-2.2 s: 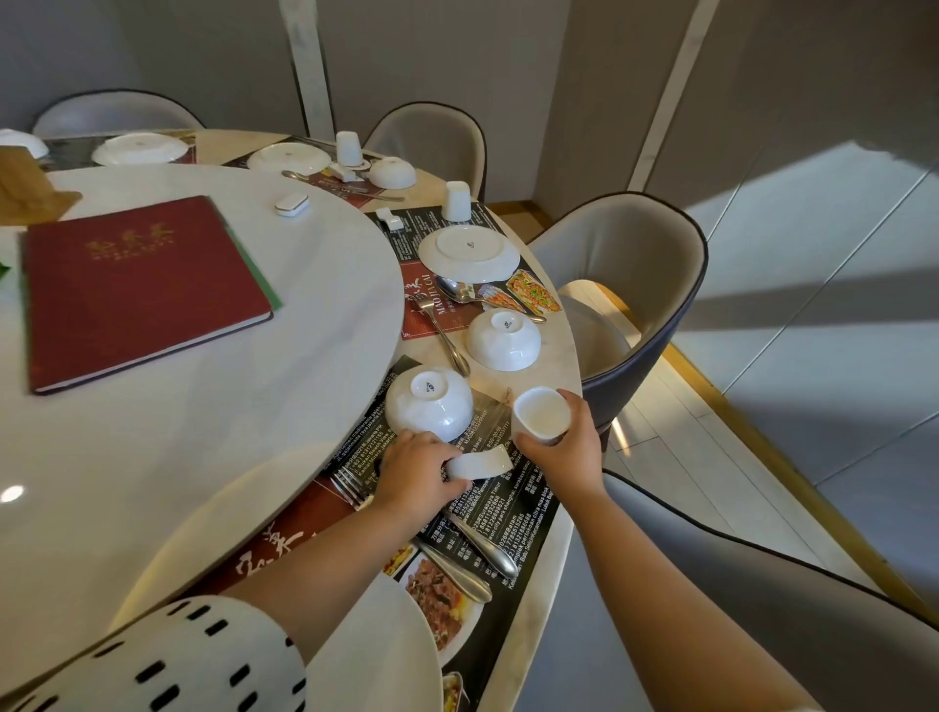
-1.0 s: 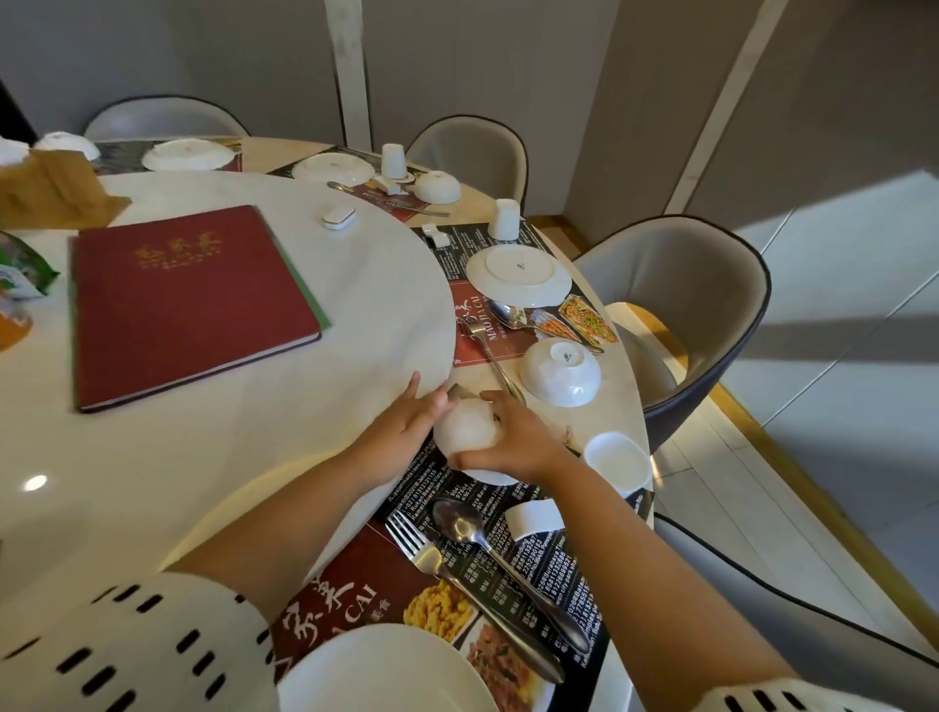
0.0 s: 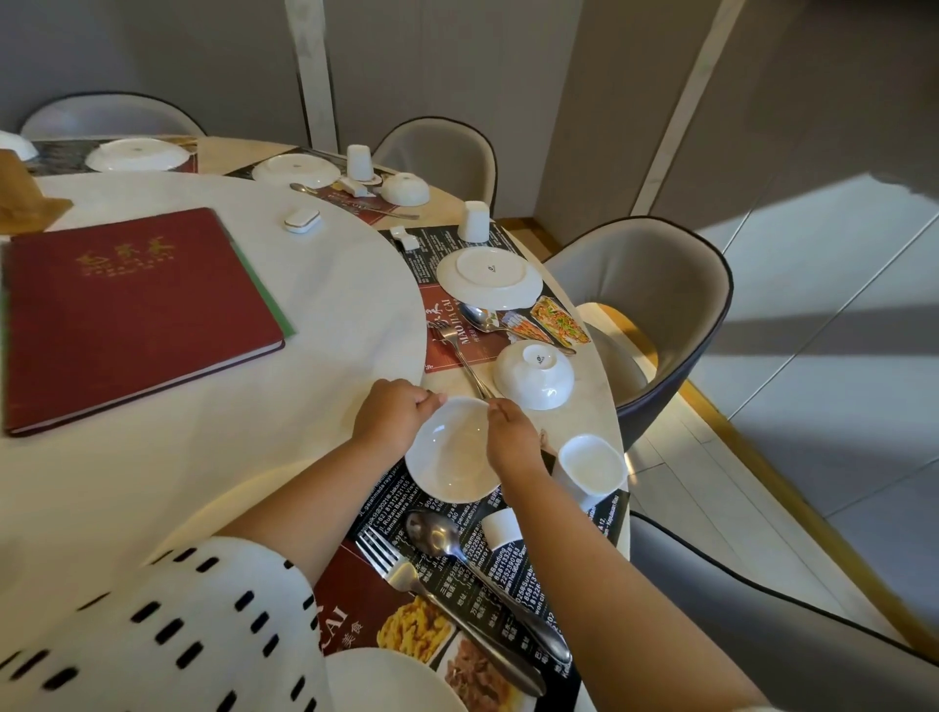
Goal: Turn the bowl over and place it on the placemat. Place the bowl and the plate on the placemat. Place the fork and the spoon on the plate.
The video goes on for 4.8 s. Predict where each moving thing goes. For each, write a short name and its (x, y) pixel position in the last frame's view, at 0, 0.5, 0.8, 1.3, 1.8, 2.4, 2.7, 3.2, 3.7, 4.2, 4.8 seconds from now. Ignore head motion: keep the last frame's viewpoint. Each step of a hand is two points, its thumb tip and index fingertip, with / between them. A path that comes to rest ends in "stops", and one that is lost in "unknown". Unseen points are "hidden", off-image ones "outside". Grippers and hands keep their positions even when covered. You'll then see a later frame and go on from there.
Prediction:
white bowl: (455, 451) (457, 445) (459, 447) (426, 450) outside outside outside outside outside stops
white plate with red logo: (387, 686) (387, 686) (387, 686) (387, 686) outside outside outside outside outside stops
metal fork: (448, 609) (448, 609) (448, 609) (448, 609) (448, 609) (448, 609) (448, 609) (448, 609) (448, 609) (405, 549) (408, 531)
metal spoon: (486, 580) (486, 580) (486, 580) (486, 580) (486, 580) (486, 580) (486, 580) (486, 580) (477, 565) (479, 531) (524, 560)
left hand: (444, 392)/(411, 421) (425, 429)/(419, 400) (437, 463)/(422, 464) (380, 486)/(366, 452) outside outside outside outside outside (426, 586)/(385, 589) (428, 559)/(410, 559)
right hand: (499, 406)/(483, 405) (485, 411)/(496, 396) (483, 464)/(474, 442) (480, 610)/(462, 596) (457, 697)/(427, 663) (502, 679)/(472, 643) (515, 671)/(484, 636) (523, 669)/(491, 628) (511, 587)/(509, 595) (505, 557)/(503, 579) (532, 559)/(527, 571)

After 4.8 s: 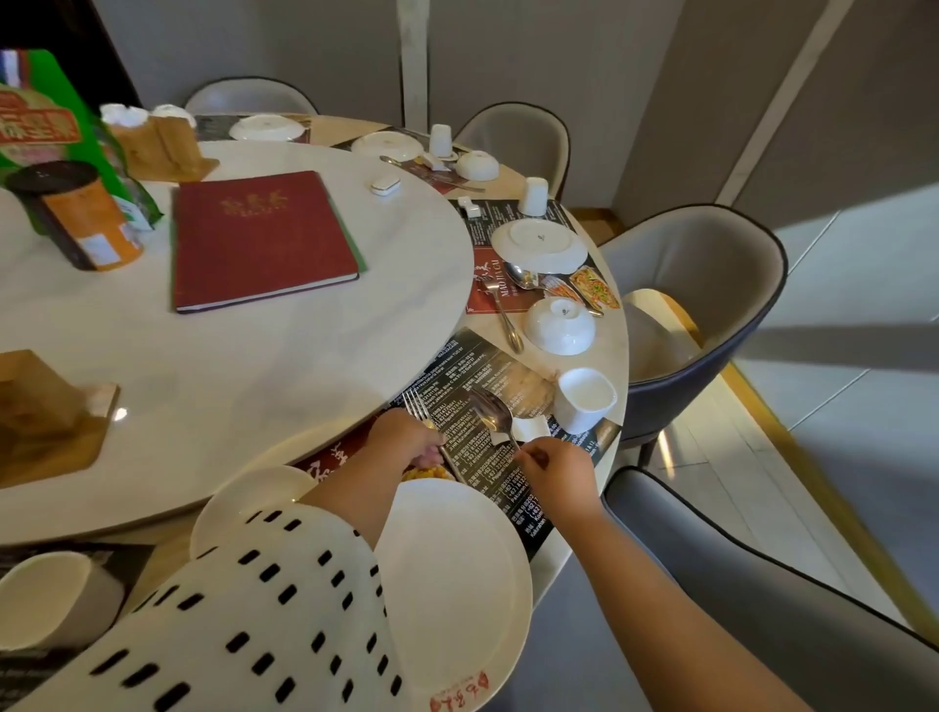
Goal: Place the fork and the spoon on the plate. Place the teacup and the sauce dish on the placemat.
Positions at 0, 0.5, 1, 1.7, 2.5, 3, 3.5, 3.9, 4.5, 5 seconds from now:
white bowl: (246, 502) (246, 502) (246, 502) (246, 502) (246, 502) (246, 502) (267, 517) (288, 513) (272, 519) (272, 519)
white plate with red logo: (445, 590) (445, 590) (445, 590) (445, 590) (429, 605) (456, 551) (457, 533) (458, 534) (462, 533) (463, 527)
metal fork: (436, 439) (422, 408) (426, 598) (416, 609) (449, 545) stops
metal spoon: (512, 442) (523, 437) (460, 576) (457, 569) (487, 513) stops
left hand: (443, 443)/(431, 445) (422, 381)/(415, 396) (418, 572)/(411, 583) (409, 584)/(401, 604) (381, 702)/(347, 576) (415, 630)/(380, 527) (215, 567)/(136, 569) (241, 574)/(217, 531) (365, 460)/(327, 411) (527, 443)/(519, 399)
right hand: (521, 449)/(517, 459) (529, 432)/(520, 436) (458, 572)/(457, 573) (456, 561)/(461, 563) (517, 529)/(512, 527) (532, 487)/(527, 481) (532, 478)/(525, 467) (533, 478)/(524, 467) (539, 473)/(529, 461) (559, 401)/(622, 363)

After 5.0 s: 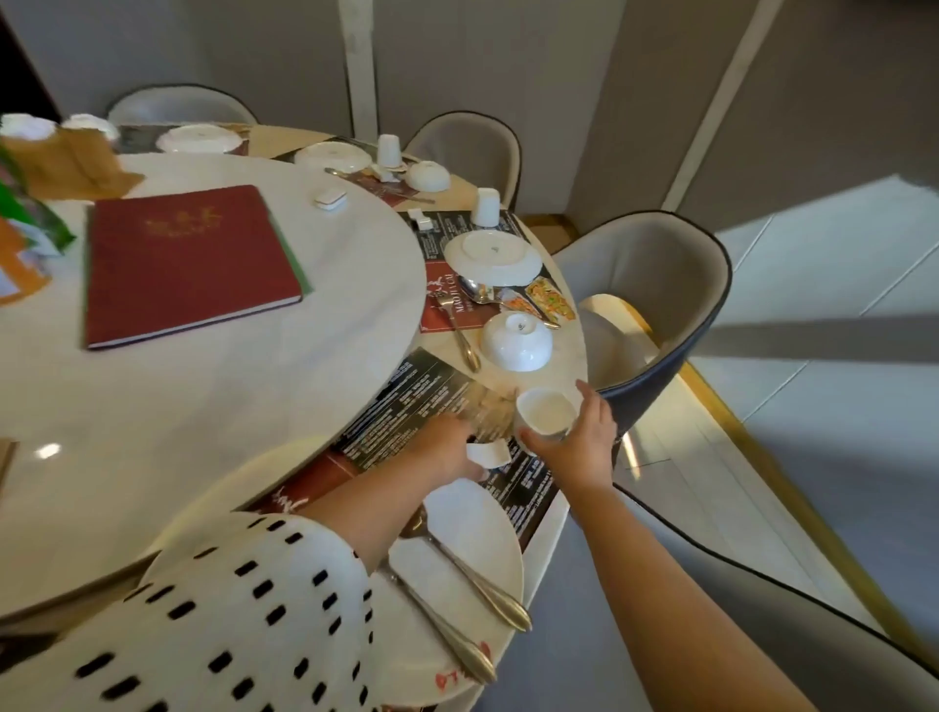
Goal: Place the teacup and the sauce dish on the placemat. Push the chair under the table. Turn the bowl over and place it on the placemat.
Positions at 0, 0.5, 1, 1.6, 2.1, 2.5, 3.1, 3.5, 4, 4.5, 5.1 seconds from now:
white teacup: (544, 415) (470, 354) (442, 359) stops
small curved white sauce dish: (489, 454) (419, 401) (416, 407) (405, 418) stops
left hand: (487, 470)/(477, 423) (420, 414)/(400, 395) (417, 422)/(390, 408) (348, 474)/(324, 426) outside outside outside outside/(899, 468) (837, 397)/(767, 365) (682, 329)/(628, 319) (559, 315)/(508, 319)
right hand: (518, 424)/(580, 380) (441, 369)/(479, 333) (419, 374)/(452, 334) (446, 425)/(468, 371) outside/(522, 665) outside outside outside (831, 376)/(800, 333) (682, 310)/(644, 277) (563, 347)/(504, 299)

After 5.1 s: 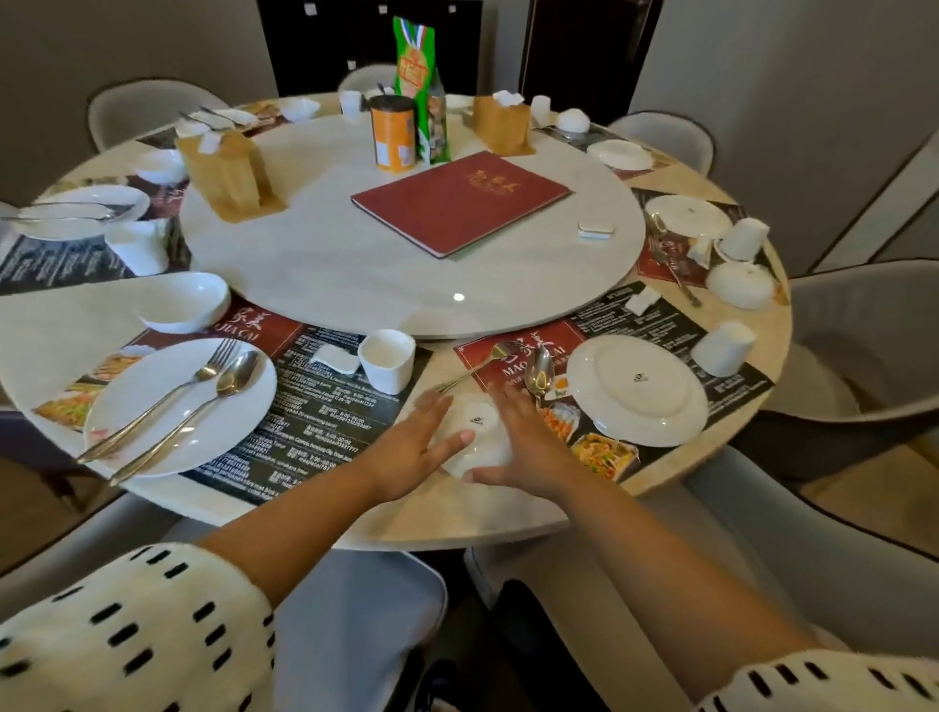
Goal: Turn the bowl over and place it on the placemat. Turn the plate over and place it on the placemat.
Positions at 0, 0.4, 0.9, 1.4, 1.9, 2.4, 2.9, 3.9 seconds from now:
white bowl: (475, 436) (470, 432) (480, 409) (463, 437) (482, 426) stops
white plate with red logo: (637, 389) (637, 389) (637, 389) (637, 389) (637, 389) (628, 387) (621, 396) (663, 364)
left hand: (471, 432)/(455, 387) (473, 424)/(457, 392) (443, 372)/(447, 404) (430, 398)/(430, 420) (433, 386)/(413, 400) (607, 320)/(601, 328) (588, 335)/(577, 347) (715, 398)/(717, 385)
right hand: (464, 474)/(490, 378) (457, 475)/(469, 383) (510, 355)/(475, 383) (491, 393)/(485, 416) (490, 382)/(490, 406) (641, 368)/(667, 349) (654, 370)/(673, 348) (730, 357)/(710, 361)

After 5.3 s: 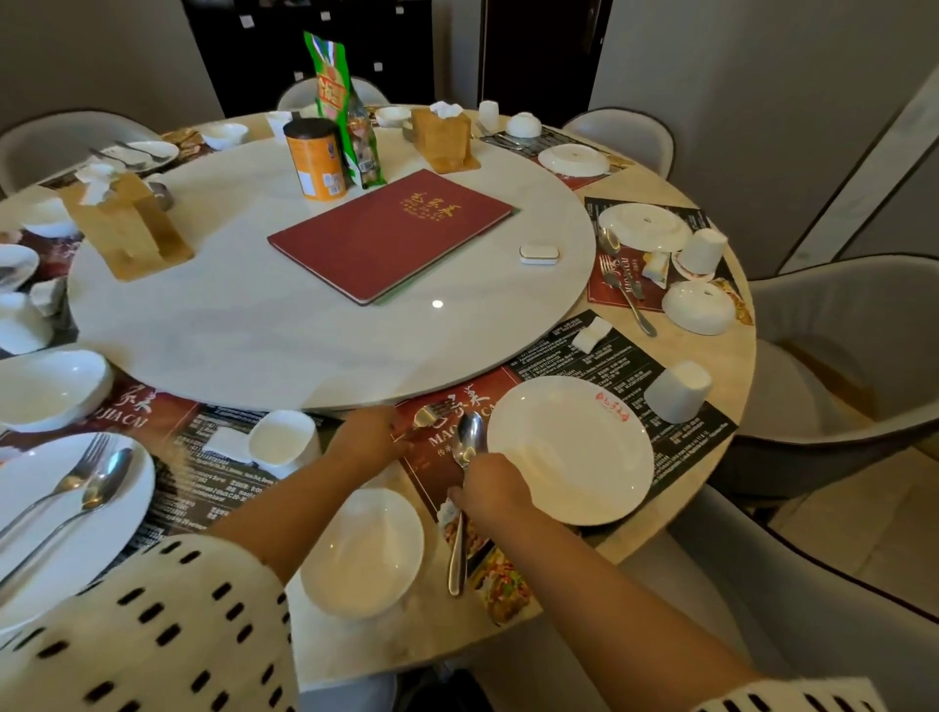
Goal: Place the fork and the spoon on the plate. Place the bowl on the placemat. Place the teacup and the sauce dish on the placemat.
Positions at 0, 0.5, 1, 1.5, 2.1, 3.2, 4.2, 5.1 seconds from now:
white bowl: (362, 552) (362, 552) (362, 552) (362, 552) (362, 552) (372, 543) (430, 436) (454, 445)
metal fork: (406, 427) (419, 397) (546, 407) (568, 455) (568, 458) (565, 466) stops
metal spoon: (464, 499) (492, 461) (617, 422) (604, 439) (607, 441) (601, 446) stops
left hand: (411, 445)/(403, 425) (422, 410)/(414, 418) (543, 390)/(540, 390) (565, 449)/(558, 450) (564, 451)/(563, 455) (318, 544)/(315, 520) (392, 439)/(377, 429) (529, 400)/(514, 396)
right hand: (453, 483)/(471, 481) (485, 449)/(494, 467) (606, 419)/(606, 418) (590, 432)/(593, 435) (594, 434)/(596, 433) (495, 510)/(493, 457) (536, 599)/(511, 518) (634, 420)/(630, 414)

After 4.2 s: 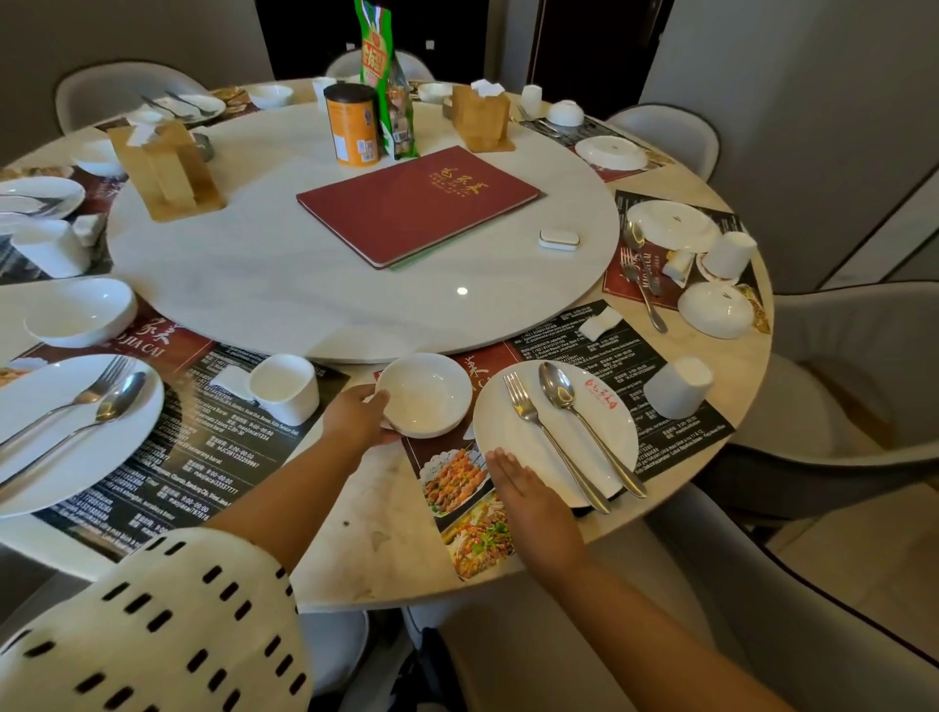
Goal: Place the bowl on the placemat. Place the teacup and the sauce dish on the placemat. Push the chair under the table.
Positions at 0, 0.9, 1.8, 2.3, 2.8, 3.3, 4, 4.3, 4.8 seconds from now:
white bowl: (423, 395) (439, 405) stops
white teacup: (678, 388) (678, 388) (670, 376) (683, 343) (666, 328) (619, 304) stops
small curved white sauce dish: (599, 323) (599, 323) (613, 315) (608, 304) (591, 337) (590, 339) (587, 330) (574, 337) (574, 337)
left hand: (386, 393)/(374, 385) (525, 375)/(512, 371) (624, 330)/(609, 312) (624, 316)/(615, 293) (597, 338)/(594, 317) (592, 343)/(577, 335) (595, 321)/(585, 313) (593, 320)/(581, 299) (587, 572)/(572, 487)
right hand: (506, 566)/(493, 486) (627, 407)/(625, 402) (652, 374)/(689, 355) (681, 323)/(696, 343) (647, 323)/(685, 312) (600, 307)/(634, 286) (633, 290)/(680, 274) (649, 319)/(689, 281) (647, 581)/(702, 509)

